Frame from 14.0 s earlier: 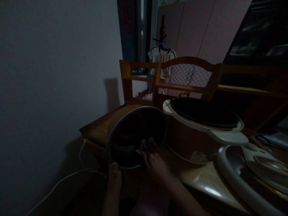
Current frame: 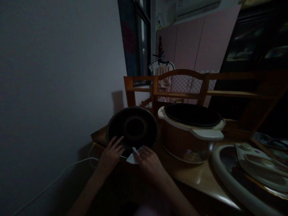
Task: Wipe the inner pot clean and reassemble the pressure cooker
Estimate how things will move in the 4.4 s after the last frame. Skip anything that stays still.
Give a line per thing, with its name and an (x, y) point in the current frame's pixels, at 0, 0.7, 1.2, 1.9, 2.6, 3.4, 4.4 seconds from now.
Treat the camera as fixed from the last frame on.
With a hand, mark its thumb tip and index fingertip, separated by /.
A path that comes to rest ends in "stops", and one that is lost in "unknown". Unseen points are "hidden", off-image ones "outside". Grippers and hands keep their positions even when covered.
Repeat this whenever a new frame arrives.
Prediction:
brown inner pot with dark interior: (132, 133) (123, 128) (114, 92) (193, 69) (195, 92) (198, 100) (194, 109)
white wipe: (134, 157) (157, 155) stops
left hand: (119, 153)/(126, 150) (124, 152)/(134, 145) (137, 117)/(131, 116) (196, 97)/(188, 94) (199, 109)/(191, 105) (201, 116)/(193, 112) (198, 126)/(190, 121)
right hand: (137, 160)/(134, 155) (162, 165)/(158, 151) (159, 165)/(158, 155) stops

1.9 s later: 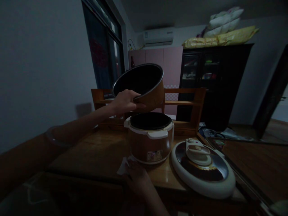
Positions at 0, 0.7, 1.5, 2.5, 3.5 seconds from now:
brown inner pot with dark interior: (140, 88) (147, 103) (150, 109) (150, 116) (151, 118)
left hand: (145, 107)/(142, 105) (150, 116)/(147, 114) (152, 121)/(149, 118) (153, 129)/(150, 126) (153, 129)/(149, 128)

